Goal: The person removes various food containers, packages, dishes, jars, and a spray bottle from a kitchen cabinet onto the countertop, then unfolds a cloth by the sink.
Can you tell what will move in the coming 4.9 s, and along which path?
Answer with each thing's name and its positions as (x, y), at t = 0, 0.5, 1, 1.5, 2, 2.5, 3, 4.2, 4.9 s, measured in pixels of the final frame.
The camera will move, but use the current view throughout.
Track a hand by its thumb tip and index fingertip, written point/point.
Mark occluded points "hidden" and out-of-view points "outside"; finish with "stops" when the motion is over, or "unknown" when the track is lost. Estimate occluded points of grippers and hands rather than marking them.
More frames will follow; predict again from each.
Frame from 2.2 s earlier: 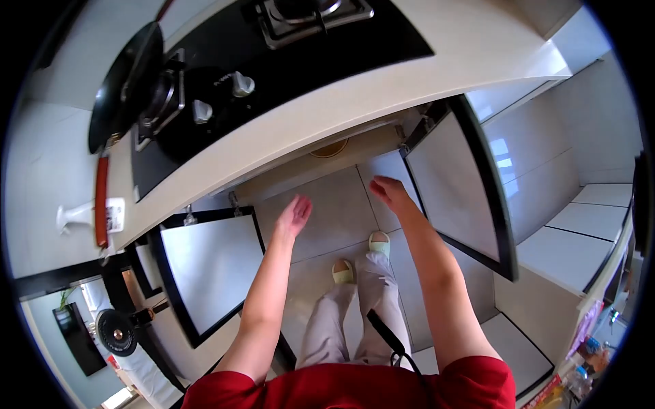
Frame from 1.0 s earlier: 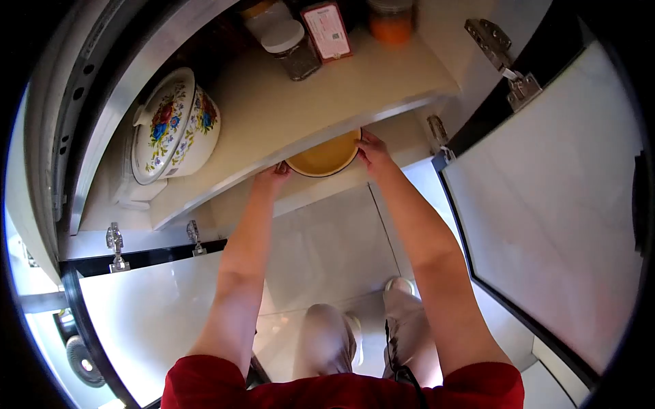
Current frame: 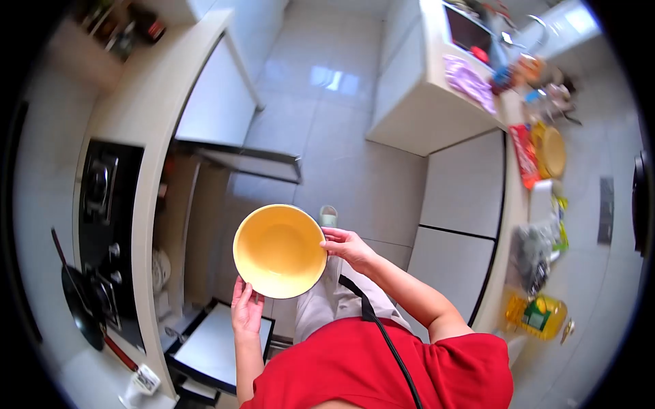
yellow enamel bowl: (279, 251) (494, 127) (497, 42) (469, 21) (477, 43) (481, 48) (494, 65) stops
purple cloth: (469, 82) (469, 82) (469, 82) (469, 81) (524, 111) (525, 126) (525, 126) (525, 126) hidden
left hand: (250, 286)/(242, 274) (437, 133)/(421, 122) (461, 31)/(448, 29) (444, 9)/(435, 10) (456, 31)/(446, 31) (469, 37)/(456, 35) (425, 47)/(436, 51) (298, 383)/(295, 376) (218, 361)/(217, 355)
right hand: (324, 243)/(320, 230) (508, 148)/(498, 137) (514, 66)/(510, 61) (477, 72)/(480, 70) (521, 89)/(519, 92) (501, 69)/(494, 67) (502, 94)/(492, 96) (349, 267)/(342, 271) (224, 271)/(224, 274)

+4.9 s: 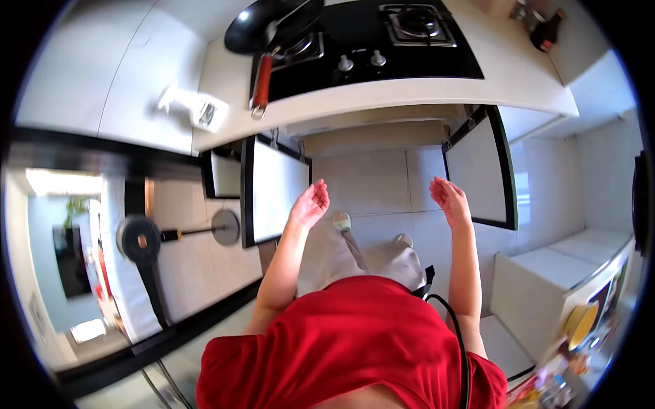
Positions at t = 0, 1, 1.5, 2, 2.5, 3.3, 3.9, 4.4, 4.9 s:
large glass jar with red lid: hidden hidden hidden (323, 92) (323, 92) (327, 98) (352, 113) (361, 124) (359, 126)
left hand: (313, 185)/(321, 183) (341, 124)/(344, 124) (319, 113)/(322, 112) (317, 87)/(318, 87) (318, 82)/(318, 82) (314, 83)/(314, 84) (343, 103)/(340, 100) (343, 118)/(340, 118) (350, 123)/(356, 124)
right hand: (445, 182)/(437, 180) (393, 125)/(392, 121) (388, 130)/(391, 123) (388, 130)/(392, 123) (388, 130)/(392, 123) (388, 130)/(392, 123) (388, 132)/(391, 124) (367, 136)/(376, 122) (362, 138)/(374, 122)

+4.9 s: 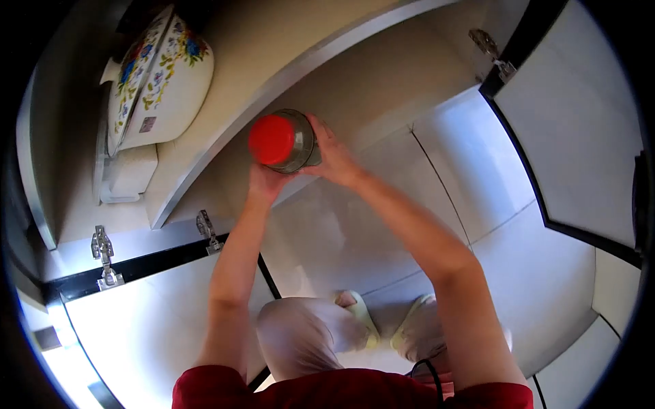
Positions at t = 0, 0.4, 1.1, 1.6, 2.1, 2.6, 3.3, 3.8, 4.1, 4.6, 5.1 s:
large glass jar with red lid: (283, 141) (292, 241) hidden hidden hidden hidden hidden hidden hidden hidden hidden
left hand: (258, 145)/(280, 138) (250, 235)/(266, 215) unknown
right hand: (301, 171)/(310, 112) (328, 276)/(330, 205) unknown

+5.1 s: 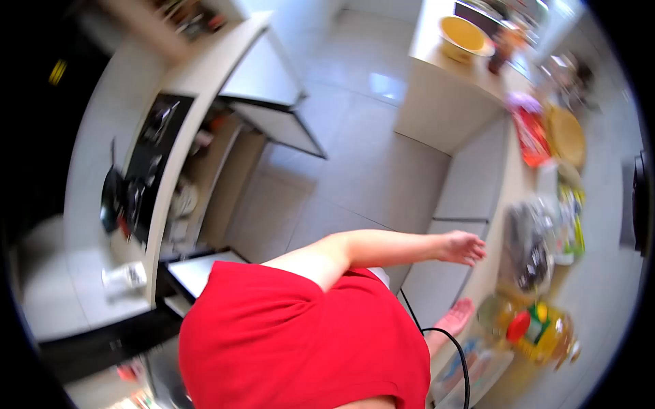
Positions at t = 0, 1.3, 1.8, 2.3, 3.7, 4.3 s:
left hand: (479, 239)/(485, 246) (181, 204)/(182, 195) (201, 174)/(205, 167) (230, 163)/(233, 159) (226, 143)/(219, 140) (237, 149)/(230, 149)
right hand: (470, 313)/(472, 303) (226, 147)/(223, 147) (225, 150)/(222, 152) (252, 145)/(249, 145) stops

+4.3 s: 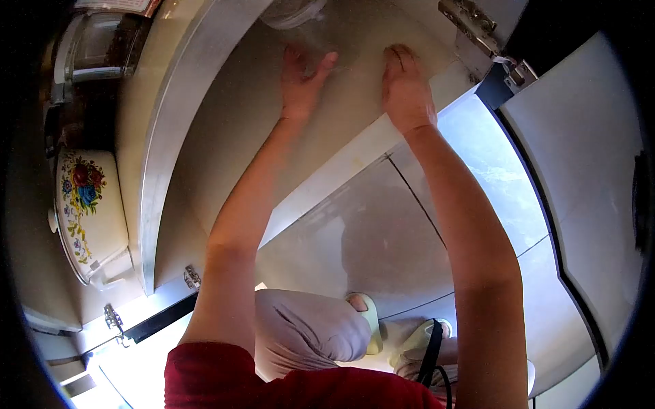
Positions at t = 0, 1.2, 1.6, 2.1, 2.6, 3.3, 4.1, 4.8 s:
small clear jar with orange-red lid: hidden hidden (255, 84) (252, 168) (260, 154) outside hidden hidden
left hand: (339, 58)/(305, 45) (224, 91)/(204, 90) (249, 84)/(223, 77) (268, 172)/(232, 137) (249, 156)/(267, 143) outside unknown
right hand: (390, 73)/(389, 50) (385, 67)/(388, 49) (387, 74)/(389, 58) (392, 80)/(384, 63) (288, 173)/(292, 124) outside unknown

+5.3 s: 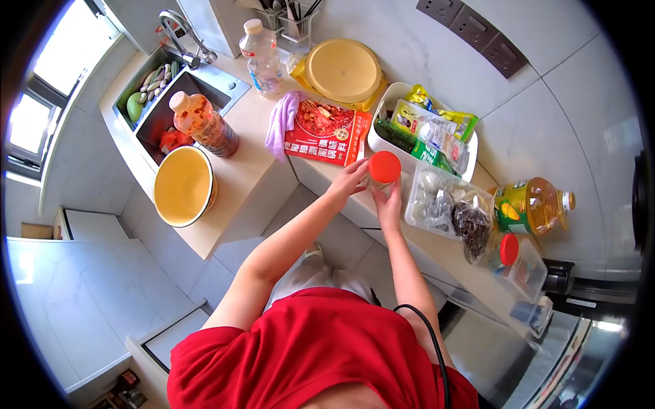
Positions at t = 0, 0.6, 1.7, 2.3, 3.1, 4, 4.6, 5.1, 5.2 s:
small clear jar with orange-red lid: (383, 171) (401, 176) stops
clear plastic container with white label: hidden hidden hidden (249, 366) (262, 371) (282, 380) (269, 204) (253, 98) (255, 97)
left hand: (366, 163)/(367, 160) (334, 243)/(338, 235) (285, 399)/(284, 394) (257, 382)/(255, 381) (264, 381)/(262, 377) (277, 400)/(271, 388) (247, 245)/(244, 217) (237, 108)/(235, 106) (236, 105)/(234, 104)
right hand: (372, 189)/(398, 168) (373, 247)/(376, 227) (271, 380)/(268, 379) (247, 366)/(239, 364) (266, 374)/(253, 369) (297, 390)/(278, 378) (284, 240)/(284, 181) (254, 117)/(263, 80) (255, 114)/(264, 81)

